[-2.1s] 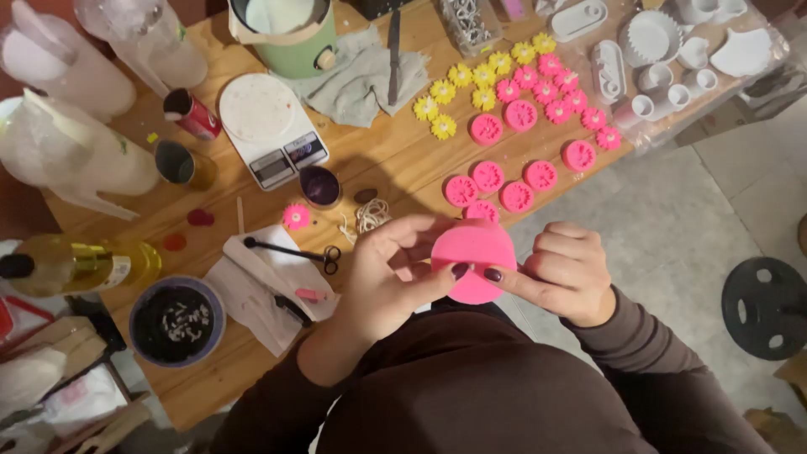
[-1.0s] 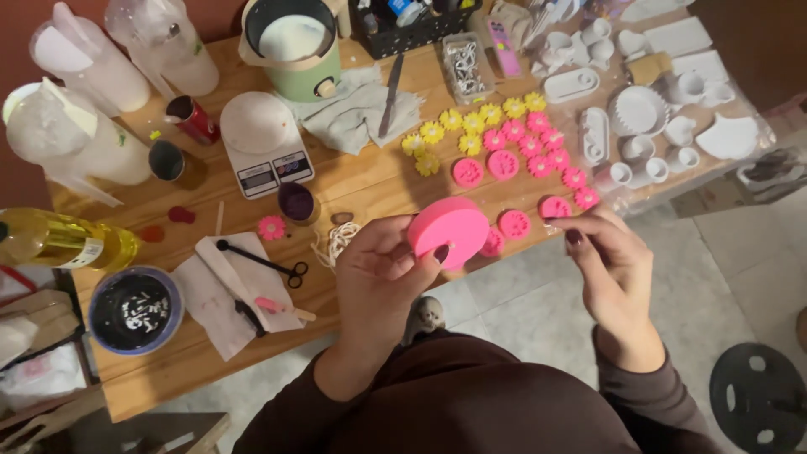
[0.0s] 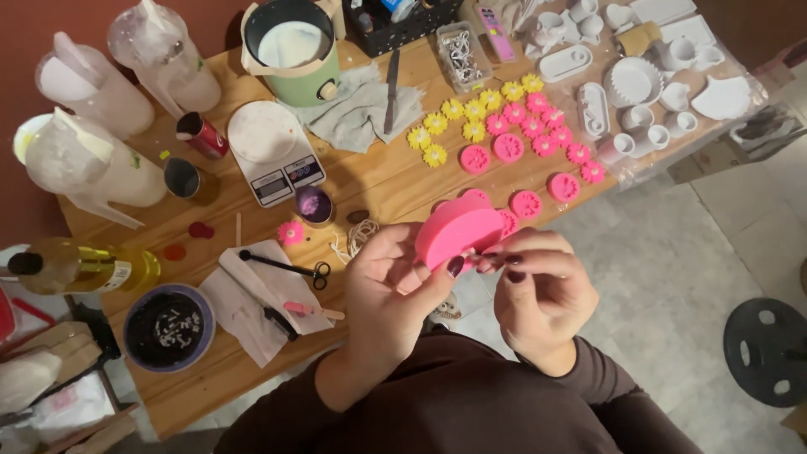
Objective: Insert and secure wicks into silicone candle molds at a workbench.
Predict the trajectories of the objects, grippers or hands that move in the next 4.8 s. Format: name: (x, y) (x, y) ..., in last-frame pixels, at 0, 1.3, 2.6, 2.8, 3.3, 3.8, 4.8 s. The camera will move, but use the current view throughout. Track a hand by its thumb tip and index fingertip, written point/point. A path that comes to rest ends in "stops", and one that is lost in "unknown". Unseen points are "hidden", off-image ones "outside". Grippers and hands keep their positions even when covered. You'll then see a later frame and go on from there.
large pink silicone flower mold: (459, 233) (469, 237) (449, 232) (450, 224) (439, 228) (407, 221) (422, 234)
thin metal wick needle: (485, 256) (519, 242) (592, 238) (597, 213) (435, 281) (438, 284) (451, 268)
white wick string: (358, 237) (358, 237) (358, 237) (358, 237) (358, 237) (351, 235) (336, 232)
left hand: (450, 267)/(434, 230) (464, 261)/(440, 232) (443, 253)/(416, 227) (443, 245)/(418, 221) (435, 242)/(425, 201) (394, 232)/(407, 232) (387, 259)/(391, 243)
right hand: (518, 271)/(519, 262) (517, 245)/(518, 239) (573, 237)/(574, 234) (580, 226)/(568, 222) (450, 279)/(447, 269) (473, 300)/(473, 296) (450, 272)/(449, 266)

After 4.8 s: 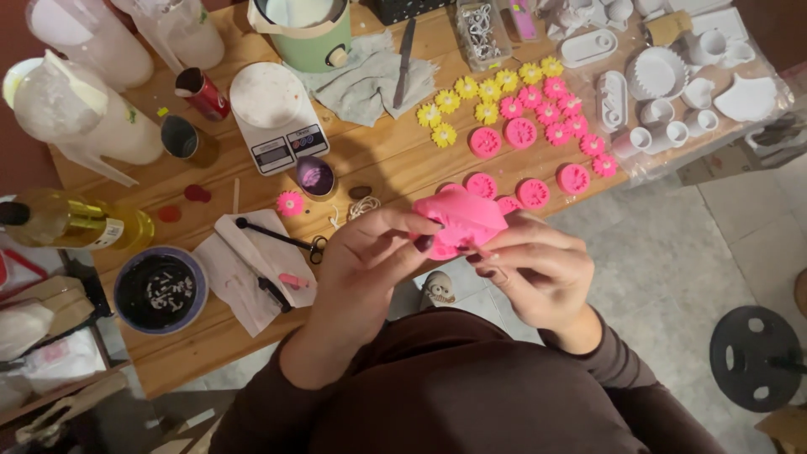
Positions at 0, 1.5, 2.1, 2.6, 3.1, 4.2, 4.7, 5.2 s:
large pink silicone flower mold: (459, 222) (458, 205) (449, 195) (460, 200) (471, 220) (475, 210) (465, 210) (463, 217)
thin metal wick needle: (487, 259) (467, 245) (549, 218) (492, 238) (521, 218) (514, 207) (496, 225) (496, 231)
white wick string: (359, 211) (349, 205) (451, 218) (350, 210) (366, 200) (378, 186) stops
left hand: (421, 246)/(427, 230) (451, 231)/(433, 212) (437, 212)/(425, 204) (447, 221)/(438, 208) (460, 240)/(437, 229) (463, 248)/(448, 238) (457, 241)/(432, 235) (456, 248)/(432, 242)
right hand: (484, 263)/(485, 257) (470, 254)/(467, 240) (540, 236)/(556, 196) (506, 252)/(492, 242) (534, 223)/(548, 214) (524, 210)/(541, 206) (510, 226)/(528, 222) (517, 230)/(532, 225)

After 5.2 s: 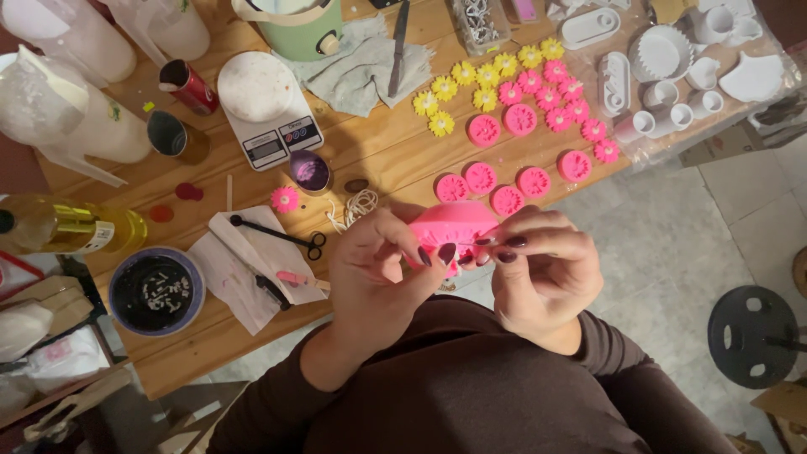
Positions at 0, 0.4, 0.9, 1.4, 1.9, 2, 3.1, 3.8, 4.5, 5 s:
thin metal wick needle: (487, 246) (478, 250) (482, 249) (471, 251) (487, 258) (487, 258) (481, 258) (481, 253) (480, 258) (464, 261)
right hand: (508, 246)/(523, 240) (491, 243)/(508, 245) (499, 251)/(517, 247) (484, 244)/(502, 245) (501, 255)/(518, 253) (501, 259)/(519, 254) (496, 262)/(518, 259) (494, 251)/(518, 253) (494, 255)/(517, 259) (476, 256)/(496, 258)

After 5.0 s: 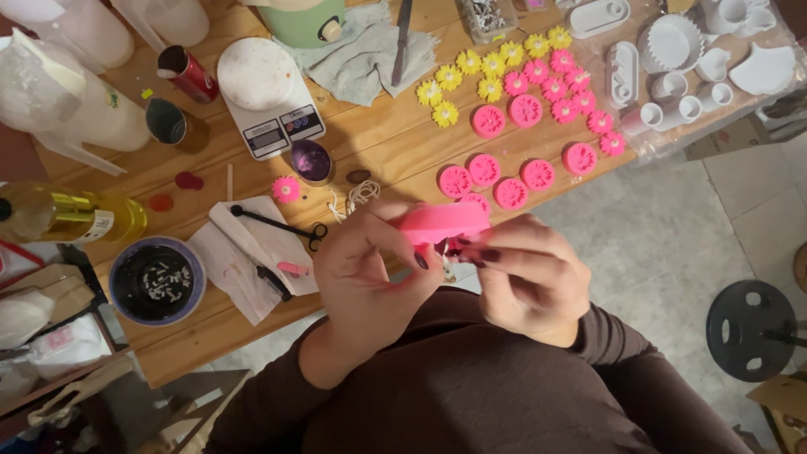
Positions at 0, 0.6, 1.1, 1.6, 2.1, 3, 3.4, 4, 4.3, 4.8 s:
large pink silicone flower mold: (445, 224) (465, 307) (459, 311) (465, 310) (471, 319) (455, 317) (451, 311) (445, 307) (444, 294) (414, 280)
thin metal wick needle: (467, 255) hidden hidden hidden (538, 335) (528, 314) (521, 301) (506, 310) (511, 272) hidden
white wick string: (358, 198) (374, 221) (365, 218) (367, 221) (368, 217) (367, 217) (366, 217) (357, 218) (353, 220) (347, 214)
left hand: (437, 253)/(410, 256) (441, 354)/(450, 364) (440, 335)/(421, 332) (444, 328)/(443, 329) (439, 324)/(446, 325) (435, 329)/(433, 306) (432, 332)/(424, 313) (434, 309)/(433, 284) (426, 307)/(425, 287) (400, 292)/(399, 281)
right hand: (478, 250)/(499, 253) (514, 299)/(496, 287) (490, 320)/(493, 303) (498, 304)/(480, 292) (496, 305)/(480, 290) (474, 300)/(475, 289) (472, 296)/(468, 283) (465, 290)/(460, 279) (469, 269)/(462, 265) (434, 267)/(429, 257)

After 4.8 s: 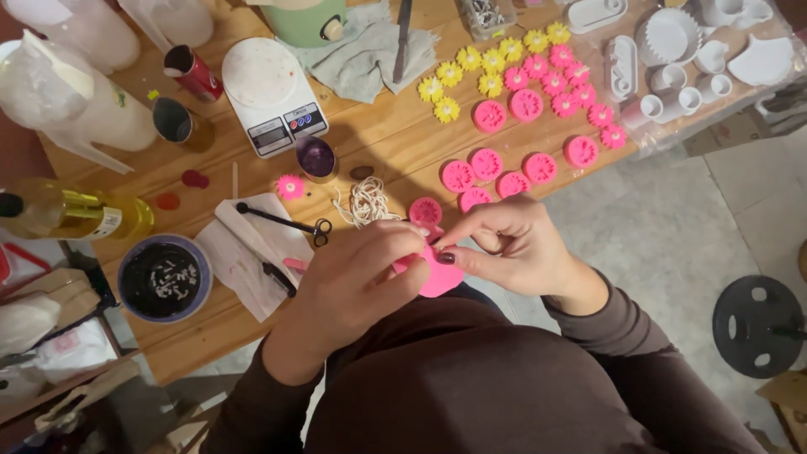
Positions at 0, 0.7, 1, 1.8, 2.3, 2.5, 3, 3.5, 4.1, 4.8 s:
large pink silicone flower mold: (432, 267) (383, 205) (314, 202) (276, 218) (258, 230) (250, 227) (250, 216) (233, 221) (220, 226) (212, 233)
white wick string: (366, 203) (382, 201) (373, 213) (375, 212) (378, 210) (374, 206) (375, 209) (364, 211) (360, 209) (356, 214)
black wick trimmer scissors: (286, 222) (286, 222) (286, 222) (286, 222) (249, 240) (259, 241) (301, 290) (215, 305) (195, 298) (244, 284)
left hand: (420, 278)/(421, 266) (368, 207)/(371, 189) (313, 211)/(304, 200) (268, 223)/(266, 223) (261, 218)/(265, 213) (255, 210)/(259, 207) (244, 197)/(258, 192) (229, 194)/(254, 191) (219, 207)/(237, 200) (218, 219)/(244, 201)
right hand: (451, 257)/(445, 247) (473, 154)/(465, 158) (425, 167)/(414, 160) (317, 249)/(310, 229) (331, 240)/(323, 231) (333, 236)/(326, 228) (396, 288)/(390, 283) (384, 301)/(365, 291) (364, 303)/(348, 292) (361, 321)/(368, 275)

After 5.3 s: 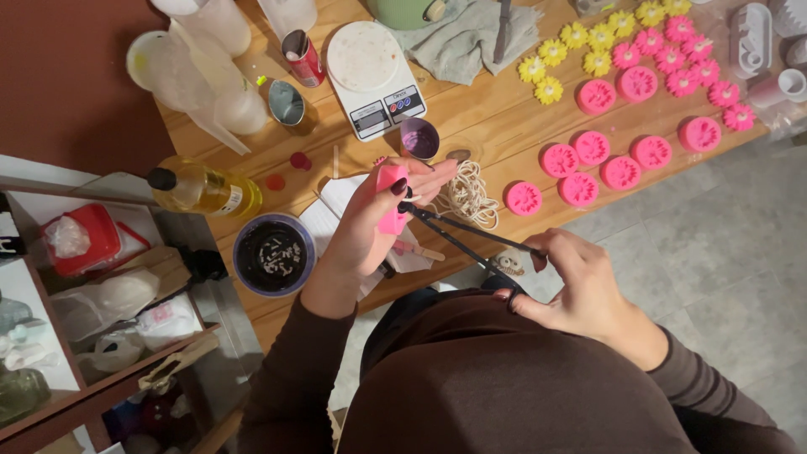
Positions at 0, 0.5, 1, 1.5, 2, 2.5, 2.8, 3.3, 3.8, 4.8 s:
large pink silicone flower mold: (392, 199) (390, 197) (389, 193) (371, 181) (452, 187) (755, 270) (770, 231) (775, 222) (743, 220) (766, 211)
black wick trimmer scissors: (467, 240) (466, 236) (468, 233) (452, 224) stops
left hand: (402, 184)/(427, 169) (396, 181)/(423, 169) (392, 176)/(418, 168) (361, 160)/(391, 158) (463, 192)/(478, 134) (719, 270)/(761, 236) (750, 224)/(781, 202) (749, 223)/(766, 204) (710, 224)/(734, 203) (738, 218)/(771, 185)
right hand: (509, 297)/(528, 248) (512, 275)/(518, 256) (507, 281)/(516, 258) (464, 249)/(472, 234) (518, 190)/(520, 163) (767, 258)/(782, 232) (801, 251)/(787, 220) outside/(805, 213) (797, 219)/(770, 207) outside/(778, 177)

